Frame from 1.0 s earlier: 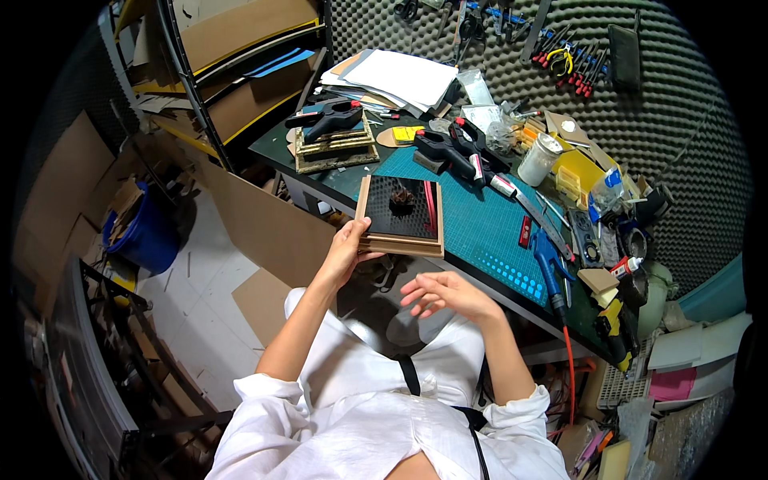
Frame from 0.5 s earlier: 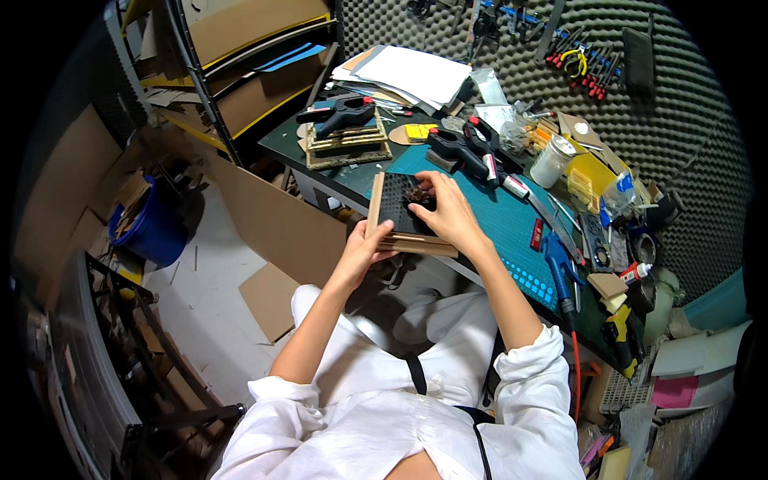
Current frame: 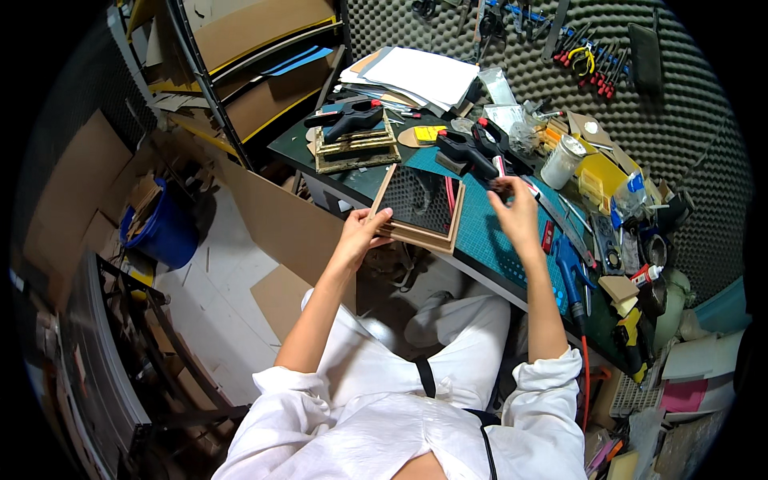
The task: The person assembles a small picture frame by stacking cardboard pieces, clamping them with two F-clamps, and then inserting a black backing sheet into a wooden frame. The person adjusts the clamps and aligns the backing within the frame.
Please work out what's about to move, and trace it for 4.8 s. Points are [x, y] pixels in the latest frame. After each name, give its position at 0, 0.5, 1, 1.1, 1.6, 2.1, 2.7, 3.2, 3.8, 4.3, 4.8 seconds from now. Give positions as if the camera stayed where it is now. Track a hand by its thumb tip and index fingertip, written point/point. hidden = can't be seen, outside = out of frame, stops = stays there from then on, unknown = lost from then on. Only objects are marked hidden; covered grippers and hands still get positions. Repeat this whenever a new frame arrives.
stack of brown boards with glossy black sheet: [419, 205] [417, 204] [412, 203] [412, 203] [412, 203] [412, 203] [414, 202] [417, 203] [432, 259] [455, 325] [452, 339]
small dark brown pinecone-like ornament: [504, 192] [528, 221] [525, 221] [526, 221] [526, 222] [524, 219] [529, 221] stops
gold picture frames held by black clamps: [355, 138] [355, 138] [360, 132] [361, 132] [358, 133] [349, 120] stops
left hand: [389, 209]/[378, 213] [360, 196]/[359, 206] [358, 170]/[375, 141] [358, 170]/[374, 140] [342, 167]/[365, 139] [336, 149]/[348, 125] [377, 191]/[384, 216] [382, 197]/[385, 212] [383, 282]/[381, 258] [406, 344]/[408, 321] [431, 290]/[440, 262]
right hand: [491, 196]/[498, 185] [517, 226]/[527, 215] [517, 226]/[532, 212] [517, 226]/[532, 212] [519, 227]/[532, 215] [518, 227]/[531, 214] [521, 226]/[533, 215] [517, 222]/[541, 209] [463, 281]/[471, 253] [483, 342]/[485, 316] [487, 345]/[472, 324]

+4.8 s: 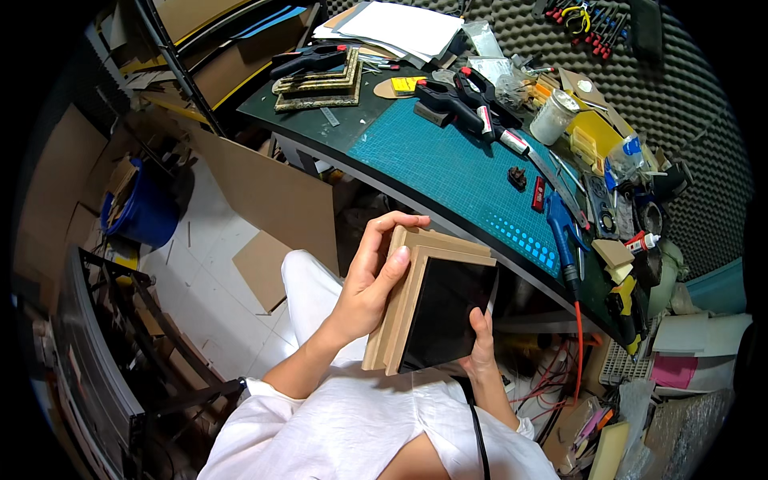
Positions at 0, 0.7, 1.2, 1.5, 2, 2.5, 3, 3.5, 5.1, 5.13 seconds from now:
stack of brown boards with glossy black sheet: [434, 304] [438, 296] [428, 295] [432, 274] [421, 275] [417, 277] [416, 277] [414, 279] [382, 161] [380, 162]
left hand: [406, 250]/[416, 218] [380, 237]/[394, 218] [366, 231]/[375, 203] [395, 271]/[389, 229] [394, 273]/[384, 233] [391, 272]/[373, 212] [388, 271]/[371, 214] [385, 273]/[368, 215] [353, 149]/[350, 153] [352, 149]/[350, 154]
right hand: [473, 310]/[456, 286] [472, 312]/[472, 275] [459, 303]/[465, 277] [460, 282]/[464, 266] [487, 277]/[459, 267] [479, 282]/[467, 272] [477, 282]/[462, 266] [473, 283]/[458, 268] unknown

